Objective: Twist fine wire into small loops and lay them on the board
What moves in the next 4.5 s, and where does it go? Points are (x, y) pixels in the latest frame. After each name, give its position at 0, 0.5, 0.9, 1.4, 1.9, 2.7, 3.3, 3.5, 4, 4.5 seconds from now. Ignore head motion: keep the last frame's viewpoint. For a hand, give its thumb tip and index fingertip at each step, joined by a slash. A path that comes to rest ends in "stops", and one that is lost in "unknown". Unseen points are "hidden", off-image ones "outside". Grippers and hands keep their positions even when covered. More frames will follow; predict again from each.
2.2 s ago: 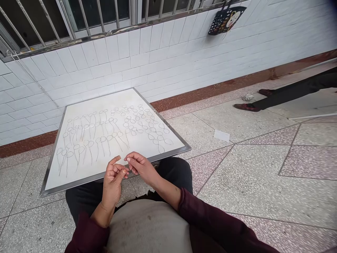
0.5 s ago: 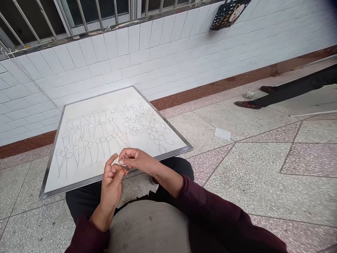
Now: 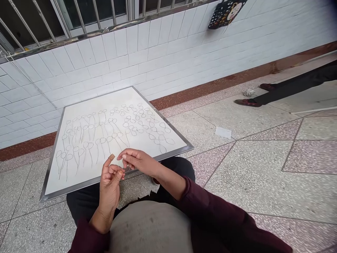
left hand: (120, 169)/(112, 155) (117, 169)/(112, 155) (119, 171)/(116, 157) (121, 172)/(116, 157) (112, 166)/(105, 156) (117, 170)/(111, 157) (119, 170)/(115, 159) (119, 170)/(116, 159) (122, 171)/(117, 159) (119, 168)/(116, 160)
right hand: (121, 158)/(119, 162) (123, 166)/(119, 169) (126, 165)/(121, 171) (124, 166)/(121, 170) (136, 206)/(131, 204) (121, 164)/(121, 167) (124, 163)/(125, 166) (124, 162)/(125, 165) (124, 162)/(124, 164) (123, 160)/(123, 163)

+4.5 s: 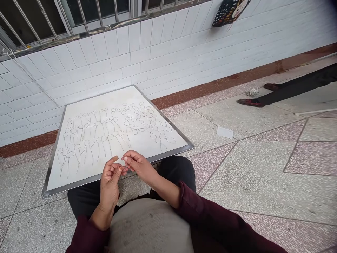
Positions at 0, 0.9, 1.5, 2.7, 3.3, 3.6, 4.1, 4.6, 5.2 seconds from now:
left hand: (120, 166)/(117, 157) (119, 167)/(114, 157) (120, 167)/(113, 156) (123, 170)/(115, 156) (124, 171)/(118, 158) (115, 168)/(107, 157) (114, 168)/(108, 159) (114, 167)/(108, 158) (119, 169)/(112, 157)
right hand: (123, 157)/(124, 161) (123, 164)/(120, 163) (124, 160)/(122, 160) (122, 163)/(120, 163) (122, 162)/(120, 164) (121, 167)/(121, 164) (120, 173)/(118, 169) (120, 173)/(120, 173) (122, 167)/(121, 166)

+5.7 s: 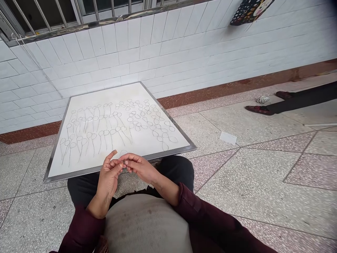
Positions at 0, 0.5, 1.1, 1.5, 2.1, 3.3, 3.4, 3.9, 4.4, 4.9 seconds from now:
fine wire loop with twisted tail: (122, 159) (124, 159) (129, 157) (132, 152) (126, 158) (126, 153) (127, 152) (130, 149) (132, 148) (129, 150)
left hand: (123, 163)/(116, 151) (123, 162)/(118, 152) (129, 167)/(124, 151) (125, 169)/(121, 155) (126, 163)/(127, 155) (128, 166)/(131, 165) (128, 166)/(131, 165) (129, 165)/(132, 165) (130, 167)/(133, 168) (126, 165)/(131, 165)
right hand: (124, 161)/(120, 161) (124, 163)/(123, 163) (130, 152)/(130, 152) (135, 147)/(136, 146) (125, 155)/(125, 156) (126, 149)/(127, 152) (127, 148)/(127, 151) (130, 145)/(131, 148) (133, 143)/(133, 145) (133, 146)/(130, 148)

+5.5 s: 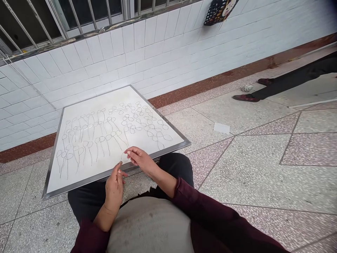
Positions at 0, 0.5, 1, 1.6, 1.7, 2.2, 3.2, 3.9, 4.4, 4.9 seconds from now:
fine wire loop with twisted tail: (125, 153) (129, 137) (124, 135) (119, 136) stops
fine wire loop: hidden hidden hidden hidden hidden (111, 110) (111, 110) (112, 111) (110, 149) (127, 153)
left hand: (121, 170)/(121, 162) (132, 178)/(132, 174) (122, 176)/(123, 173) (100, 169)/(102, 165) (101, 166)/(103, 163) (106, 166)/(107, 164) unknown
right hand: (127, 151)/(125, 153) (130, 136)/(129, 139) (127, 132)/(124, 135) (123, 119)/(120, 121) (121, 113)/(120, 115) (118, 116)/(119, 116) (113, 113)/(114, 112) (111, 111)/(111, 111) (113, 150)/(112, 150) (130, 153)/(130, 153)

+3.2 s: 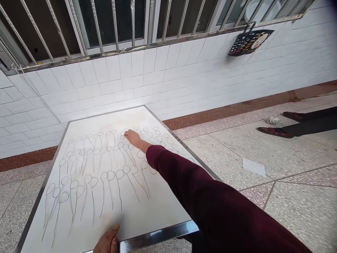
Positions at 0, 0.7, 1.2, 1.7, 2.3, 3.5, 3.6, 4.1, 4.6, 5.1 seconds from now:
fine wire loop: (123, 134) (123, 134) (122, 208) (157, 236) (172, 250) outside outside outside outside outside
right hand: (124, 137)/(125, 135) (122, 135)/(122, 134) (126, 209)/(124, 209) (162, 237)/(161, 236) outside/(175, 251) outside outside outside outside outside

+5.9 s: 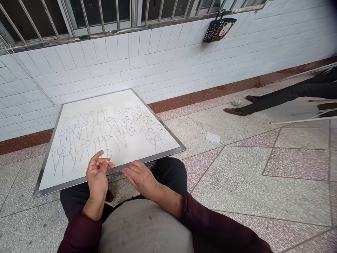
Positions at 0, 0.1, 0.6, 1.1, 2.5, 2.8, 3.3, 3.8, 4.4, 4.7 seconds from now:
fine wire loop: (108, 157) (109, 156) (113, 155) (108, 153) (123, 163) (125, 164) (129, 161) (134, 158) (133, 159) (136, 158)
left hand: (108, 158)/(103, 152) (108, 157)/(102, 151) (113, 157)/(107, 150) (108, 155)/(102, 149) (126, 167)/(120, 156) (127, 168)/(123, 158) (131, 168)/(125, 155) (132, 173)/(128, 156) (131, 166)/(127, 156) (134, 172)/(130, 160)
right hand: (126, 173)/(123, 174) (126, 174)/(122, 175) (118, 169)/(117, 168) (118, 175)/(115, 171) (126, 165)/(124, 165) (126, 165)/(126, 166) (128, 163)/(129, 164) (132, 159)/(133, 160) (132, 160)/(132, 160) (135, 158)/(136, 159)

